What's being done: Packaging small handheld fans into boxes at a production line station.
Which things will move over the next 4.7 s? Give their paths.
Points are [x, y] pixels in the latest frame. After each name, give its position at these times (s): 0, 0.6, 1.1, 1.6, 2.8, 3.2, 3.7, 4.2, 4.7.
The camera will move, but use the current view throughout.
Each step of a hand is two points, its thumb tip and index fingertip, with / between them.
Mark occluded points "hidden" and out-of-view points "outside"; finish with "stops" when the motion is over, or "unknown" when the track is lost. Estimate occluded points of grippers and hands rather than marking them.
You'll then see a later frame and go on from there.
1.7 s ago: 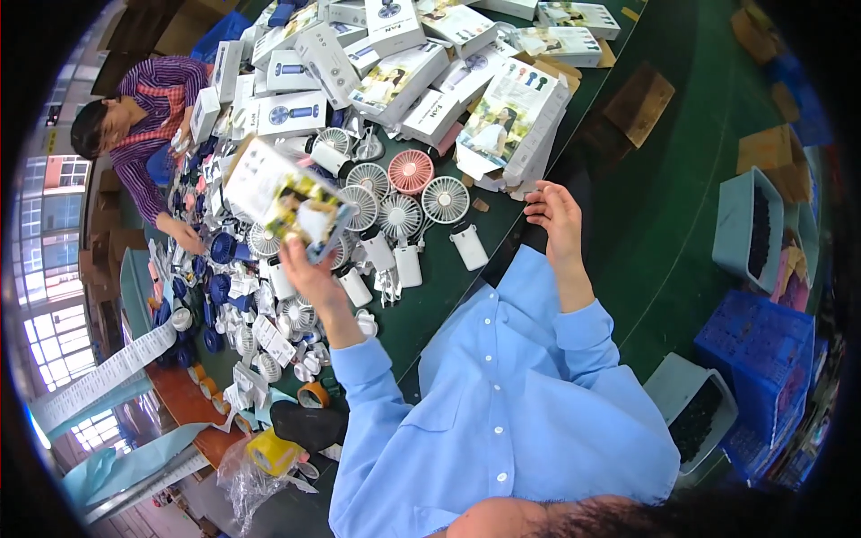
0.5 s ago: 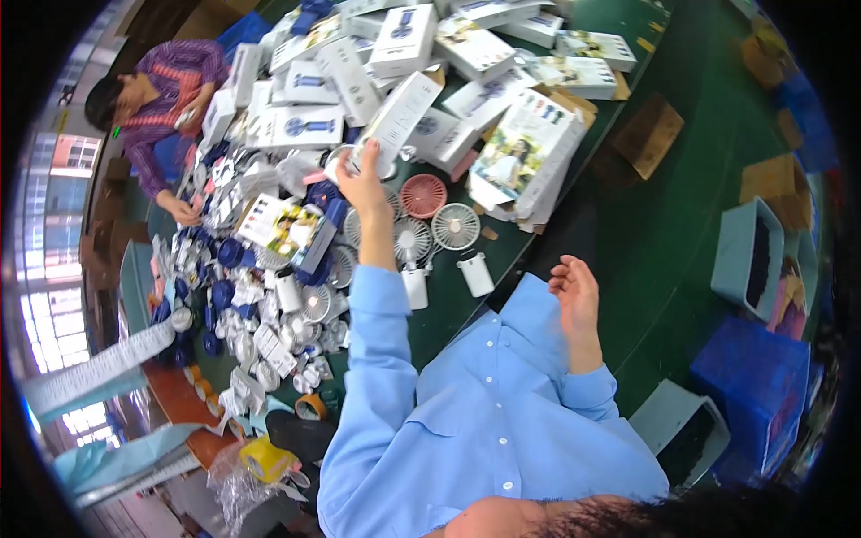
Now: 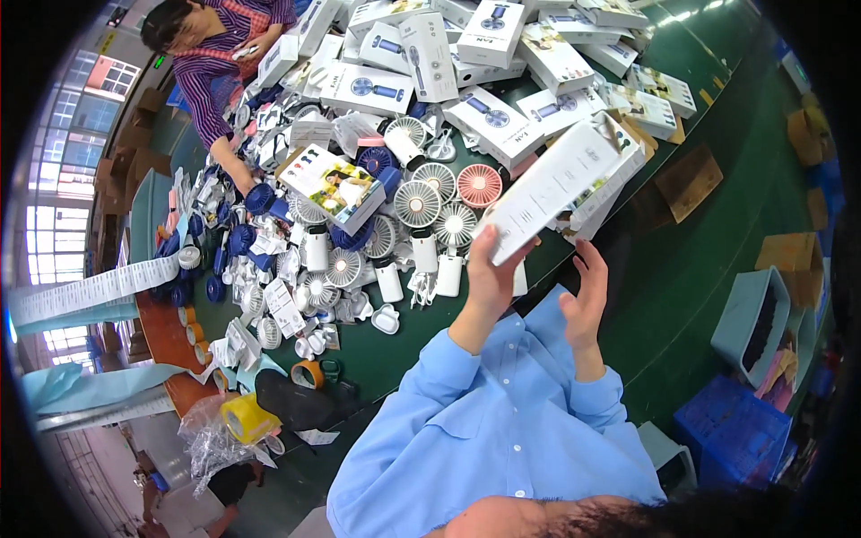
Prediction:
white fan box with open flaps: [552, 186] [252, 205] [192, 220] [229, 173] [550, 293] [572, 298] [583, 253] [547, 328] [489, 345]
left hand: [487, 228]/[504, 204] [242, 262]/[220, 260] [180, 208]/[144, 204] [226, 192]/[159, 170] [521, 287]/[526, 257] [537, 342]/[527, 263] [546, 308]/[531, 254] [494, 286]/[495, 258] [492, 305]/[488, 254]
right hand: [565, 293]/[588, 244] [596, 295]/[601, 260] [577, 283]/[581, 262] [580, 284]/[582, 267] [531, 330]/[557, 279] [561, 312]/[582, 284] [575, 300]/[587, 261] [542, 319]/[547, 270] [533, 329]/[539, 283]

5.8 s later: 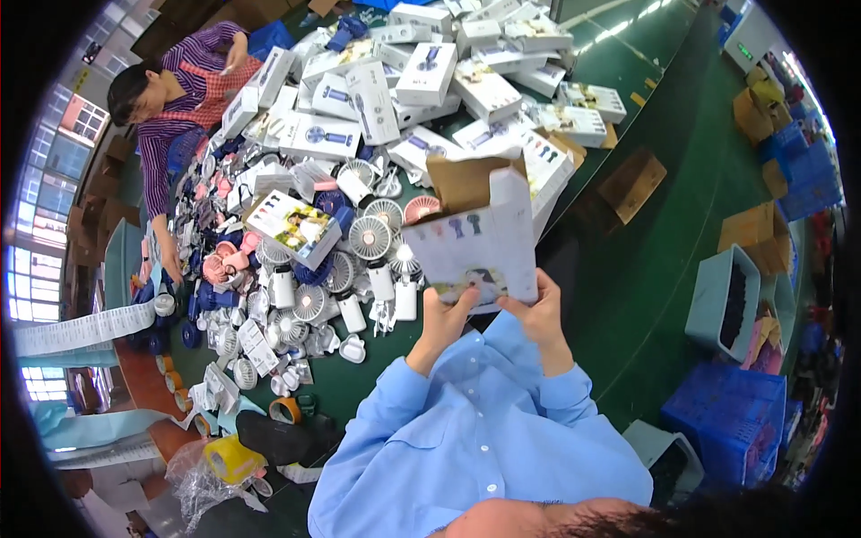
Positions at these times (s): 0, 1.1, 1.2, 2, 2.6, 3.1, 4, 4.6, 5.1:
white fan box with open flaps: [475, 239] [474, 209] [475, 206] [536, 185] [510, 169] stops
white fan box with blue fan picture: [424, 151] [424, 151] [424, 151] [424, 151] [424, 151] [425, 149] [475, 238] [520, 273] [514, 280]
left hand: [474, 290]/[473, 283] [470, 274]/[464, 263] [466, 274]/[459, 259] [500, 207]/[489, 198] [483, 184]/[454, 177] [444, 159]/[410, 169] [456, 251]/[431, 234] [474, 279]/[463, 242] [493, 298]/[470, 252]
right hand: [498, 298]/[515, 286] [501, 289]/[522, 253] [501, 290]/[521, 254] [513, 252]/[534, 231] [517, 255]/[524, 243] [527, 285]/[528, 275] [516, 287]/[522, 240] [564, 302]/[557, 272] [559, 286]/[543, 273]

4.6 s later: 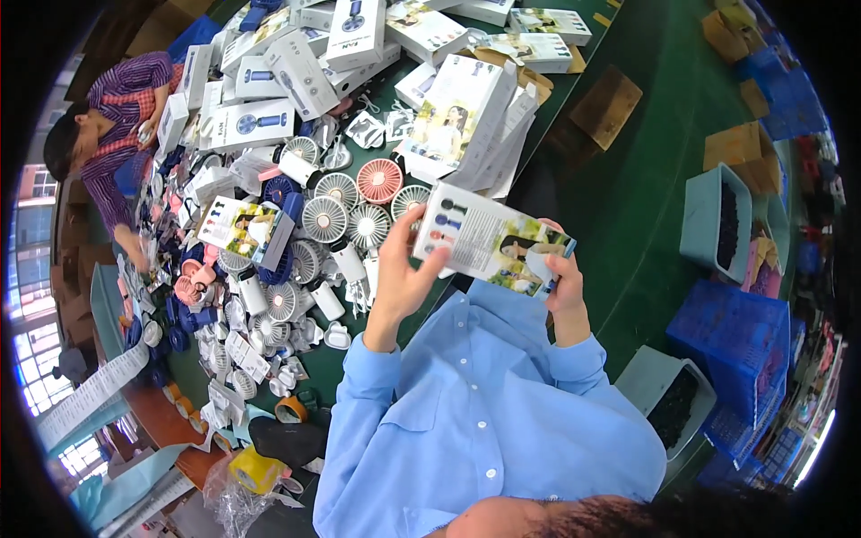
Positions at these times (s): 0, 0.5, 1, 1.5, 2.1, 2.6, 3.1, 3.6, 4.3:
white fan box with blue fan picture: [492, 242] [478, 252] [475, 245] [483, 349] [367, 337] [187, 394] [170, 295] [165, 303] [336, 175]
left hand: [445, 249]/[426, 209] [468, 269]/[434, 221] [486, 252]/[454, 225] [511, 307]/[511, 302] [365, 257]/[404, 230] [351, 297]/[346, 255] [180, 311]/[182, 272] [174, 323]/[179, 272] [349, 225]/[336, 204]
right hand: [551, 258]/[539, 223] [543, 238]/[523, 224] [558, 246]/[546, 212] [577, 232]/[528, 225] [546, 250]/[507, 236] [432, 286]/[420, 214] [476, 266]/[467, 235] [484, 265]/[478, 242] [500, 255]/[489, 237]

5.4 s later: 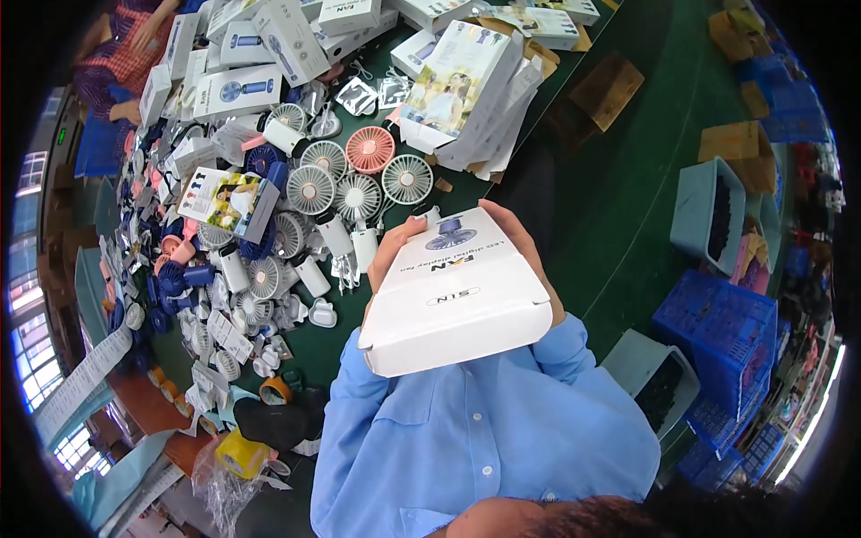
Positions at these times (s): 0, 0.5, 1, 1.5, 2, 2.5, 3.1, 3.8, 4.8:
white fan box with photo print: [227, 203] [227, 203] [227, 203] [227, 203] [227, 203] [227, 203] [121, 254] [155, 313] [155, 313]
white fan box with blue fan picture: [455, 289] [333, 220] [238, 179] [279, 148] [268, 156] [267, 143] [211, 199] [162, 233] [186, 162]
left hand: [429, 255]/[414, 223] [363, 239]/[325, 226] [233, 218]/[209, 236] [279, 198]/[234, 206] [242, 183]/[237, 196] [228, 172]/[234, 177] [179, 266]/[174, 252] [158, 274]/[181, 259] [180, 188]/[176, 190]
right hand: [510, 256]/[482, 204] [514, 247]/[487, 201] [511, 237]/[480, 206] [523, 228]/[492, 208] [525, 225]/[495, 208] [526, 222]/[497, 211] [519, 219]/[491, 211] [509, 223]/[484, 217] [500, 222]/[483, 219]

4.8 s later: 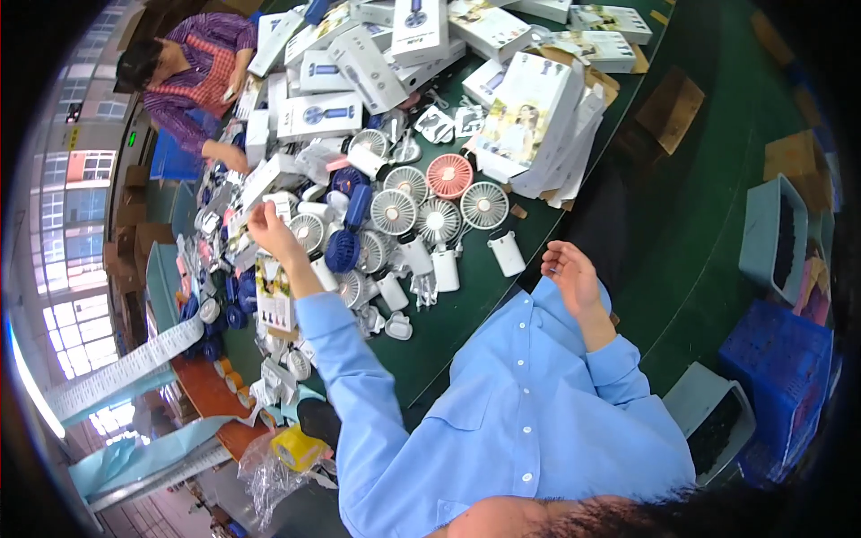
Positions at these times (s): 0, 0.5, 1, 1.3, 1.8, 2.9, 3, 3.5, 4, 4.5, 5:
white fan box with blue fan picture: [269, 183] [304, 164] [249, 106] [487, 137] [598, 250] [544, 285] [543, 284] [493, 269] [464, 261] [446, 255] [410, 244]
left hand: [264, 206]/[260, 208] [272, 188]/[265, 159] [263, 121]/[222, 121] [467, 205]/[471, 206] [554, 325]/[570, 308] [498, 262]/[477, 223] [496, 261]/[473, 223] [447, 255]/[424, 230] [411, 245]/[388, 232] [394, 228]/[372, 230] [402, 229]/[379, 228]
right hand: [567, 248]/[551, 245] [542, 243]/[531, 244] [534, 249]/[522, 251] [575, 258]/[551, 252] [611, 305]/[600, 274] [584, 306]/[600, 278] [582, 305]/[599, 277] [529, 284]/[541, 254] [502, 271]/[515, 244] [481, 261]/[493, 240] [427, 286]/[447, 229]

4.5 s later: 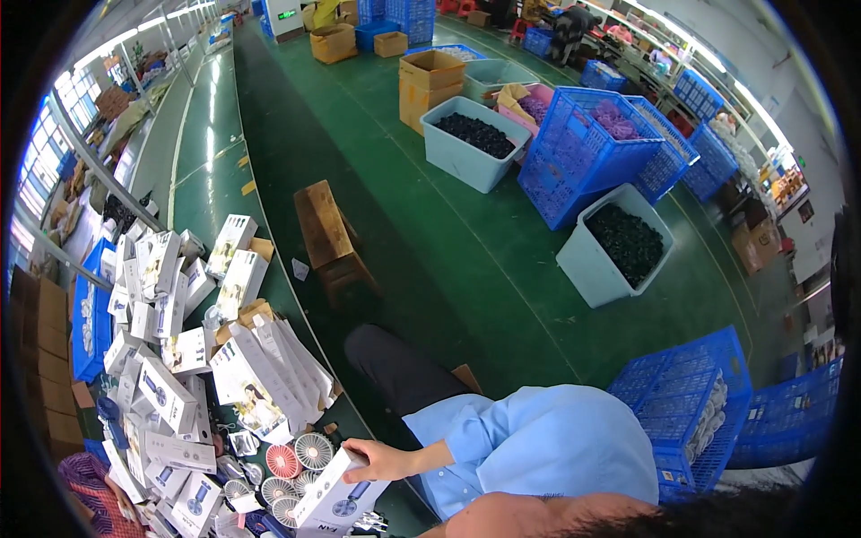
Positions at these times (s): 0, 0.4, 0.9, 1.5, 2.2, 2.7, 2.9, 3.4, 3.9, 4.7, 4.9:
white fan box with blue fan picture: [339, 495] [315, 515] hidden hidden hidden hidden hidden hidden hidden [278, 473] [281, 469]
left hand: [304, 515]/[300, 529] [306, 511]/[300, 524] [315, 513]/[306, 524] [321, 510]/[310, 521] [328, 492]/[313, 498] [329, 496]/[313, 501] [325, 503]/[310, 509] [327, 510]/[311, 515] [330, 511]/[314, 515] [324, 490]/[309, 494] [322, 488]/[306, 493]
right hand: [346, 479]/[340, 458] [341, 526]/[309, 490] outside outside outside outside outside outside outside/[250, 509] [292, 475]/[283, 436] [289, 457]/[281, 429]

